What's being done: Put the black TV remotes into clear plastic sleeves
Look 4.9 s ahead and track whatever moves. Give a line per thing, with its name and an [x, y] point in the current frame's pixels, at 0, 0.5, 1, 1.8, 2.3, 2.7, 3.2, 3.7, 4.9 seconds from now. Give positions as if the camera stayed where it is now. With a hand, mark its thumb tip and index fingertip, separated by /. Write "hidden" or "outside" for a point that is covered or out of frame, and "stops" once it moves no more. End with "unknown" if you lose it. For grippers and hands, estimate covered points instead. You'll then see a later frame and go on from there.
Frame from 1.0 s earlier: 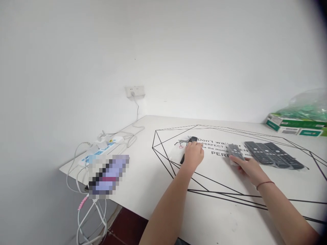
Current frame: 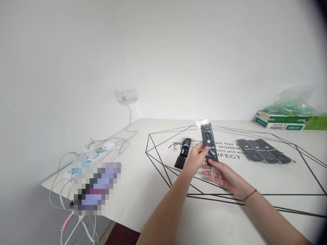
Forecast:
black TV remote: [209, 143] [206, 159] [208, 159] [213, 152] [211, 151] [207, 146] [203, 151] [202, 151] [197, 145]
clear plastic sleeve: [208, 146] [184, 126] [175, 148] [172, 150] stops
black battery cover: hidden hidden hidden hidden [214, 165] [215, 168] [221, 162] [221, 166] [193, 163]
left hand: [210, 147]/[212, 142] [183, 134]/[184, 129] [172, 142]/[171, 139] [202, 144]/[205, 148] [211, 149]/[211, 154] [206, 146]/[206, 146] [203, 150]/[199, 150] [204, 165]/[201, 162] [187, 151]/[188, 152]
right hand: [208, 161]/[206, 163] [205, 168]/[207, 173] [206, 165]/[209, 169] [215, 154]/[208, 159] [212, 154]/[206, 160] [210, 157]/[208, 163] [216, 159]/[215, 161] [221, 172]/[216, 167] [197, 172]/[194, 163]

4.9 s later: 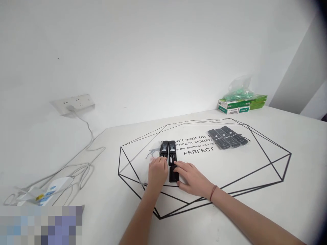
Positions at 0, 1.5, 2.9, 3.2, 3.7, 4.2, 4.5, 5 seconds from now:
black TV remote: [218, 140] [218, 140] [175, 145] [169, 145] [170, 169] [181, 160] stops
clear plastic sleeve: [218, 140] [218, 140] [179, 151] [173, 152] [135, 147] [152, 161] [153, 163] [153, 168]
left hand: [166, 161]/[168, 160] [168, 165]/[171, 162] [181, 158]/[181, 152] [170, 154]/[174, 147] [132, 143]/[132, 134] [149, 155]/[147, 149] [151, 158]/[154, 157] [157, 157]/[154, 153]
right hand: [180, 182]/[175, 173] [194, 157]/[193, 149] [185, 170]/[183, 164] [185, 173]/[181, 173] [181, 190]/[182, 185] [184, 179]/[186, 176] stops

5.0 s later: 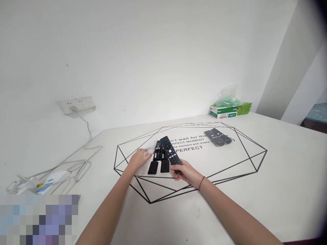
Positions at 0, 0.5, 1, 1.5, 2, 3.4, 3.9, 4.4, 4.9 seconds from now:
black TV remote: [171, 154] [181, 147] [176, 145] [178, 145] [169, 142] [174, 148] [169, 148] stops
black battery cover: hidden hidden [179, 158] [179, 158] [188, 154] [186, 165] [170, 171] [168, 169] [168, 165]
left hand: [150, 153]/[148, 151] [172, 140]/[175, 140] [178, 148]/[178, 146] [182, 150]/[183, 150] [173, 146]/[175, 146] [176, 159]/[174, 159] [161, 156]/[163, 158] [168, 166]/[166, 162] [168, 165]/[166, 162]
right hand: [171, 168]/[174, 167] [187, 148]/[178, 156] [180, 152]/[181, 155] [182, 151]/[181, 155] [187, 149]/[186, 152] [186, 172]/[180, 162] [175, 174]/[172, 164] [174, 172]/[171, 162] [210, 144]/[210, 140]

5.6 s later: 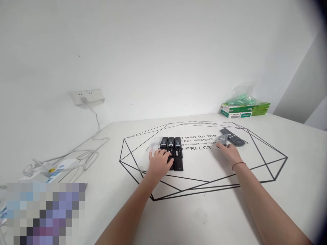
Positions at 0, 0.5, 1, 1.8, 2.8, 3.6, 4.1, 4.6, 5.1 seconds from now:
black TV remote: [221, 141] [176, 143] [170, 138] [180, 148] [182, 149] [186, 140] [189, 142] [190, 149] [191, 156]
clear plastic sleeve: [221, 141] [176, 143] [169, 138] [141, 147] [147, 155] stops
black battery cover: hidden hidden hidden hidden hidden [193, 152] [194, 154] [204, 153] [202, 158]
left hand: [172, 158]/[171, 156] [177, 150]/[181, 151] [171, 145]/[172, 140] [138, 140]/[137, 139] [156, 151]/[153, 146] [190, 141]/[193, 143] [191, 141]/[193, 141] unknown
right hand: [215, 144]/[220, 148] [181, 159]/[180, 155] [178, 163]/[175, 162] [181, 162]/[180, 164] [182, 160]/[182, 162] [191, 149]/[189, 147] [192, 148]/[190, 151] [202, 150]/[201, 150] [202, 153]/[203, 150]

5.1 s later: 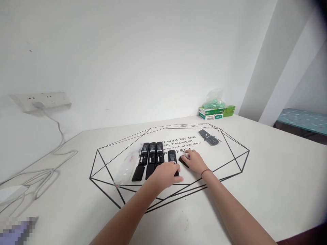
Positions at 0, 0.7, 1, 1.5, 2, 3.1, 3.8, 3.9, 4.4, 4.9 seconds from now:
black TV remote: [173, 161] [168, 150] [168, 150] [159, 155] stops
black TV remote: [208, 137] [208, 137] [208, 137] [208, 137] [208, 137] [200, 143] [152, 153] [150, 155] [148, 166] [166, 151]
clear plastic sleeve: [208, 137] [208, 137] [208, 137] [208, 137] [208, 137] [200, 143] [152, 153] [149, 151] [123, 142] [128, 160]
black battery cover: [184, 161] [181, 167] [176, 172] [170, 170] stops
left hand: [180, 175]/[178, 172] [171, 162]/[169, 162] [169, 159]/[168, 158] [158, 169]/[160, 170] [166, 175]/[169, 168] [168, 179]/[174, 178] [155, 160]/[156, 153] [151, 159]/[154, 152] [128, 149]/[127, 142] [127, 155]/[124, 150]
right hand: [183, 156]/[184, 153] [184, 175]/[179, 169] [177, 182]/[175, 169] [167, 177]/[170, 167] [168, 167]/[172, 171] [195, 146]/[201, 148] [159, 177]/[161, 168] [158, 180]/[159, 172] [159, 182]/[161, 186] [171, 160]/[171, 169]

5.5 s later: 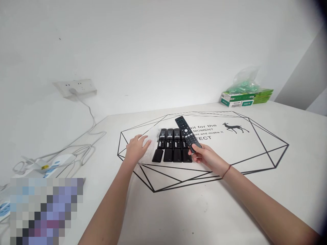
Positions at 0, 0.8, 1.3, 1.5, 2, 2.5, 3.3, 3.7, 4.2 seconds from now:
black TV remote: [189, 135] [199, 129] [203, 131] [198, 128] [199, 143] [197, 140] [193, 134] [193, 138] [193, 138]
black battery cover: hidden [205, 139] [206, 143] [208, 149] [215, 146] [215, 148] [205, 159] [196, 156] [196, 156]
left hand: [150, 140]/[148, 137] [203, 127]/[204, 129] [206, 131]/[206, 131] [201, 129]/[201, 128] [203, 139]/[199, 137] [207, 155]/[204, 151] [199, 146]/[198, 147] [177, 151]/[179, 154] [173, 155]/[177, 157]
right hand: [193, 144]/[192, 152] [206, 139]/[205, 131] [206, 136]/[203, 141] [205, 140]/[201, 143] [212, 141]/[213, 140] [212, 146]/[215, 144] [209, 168]/[203, 155] [197, 163]/[194, 153] [200, 151]/[199, 152]

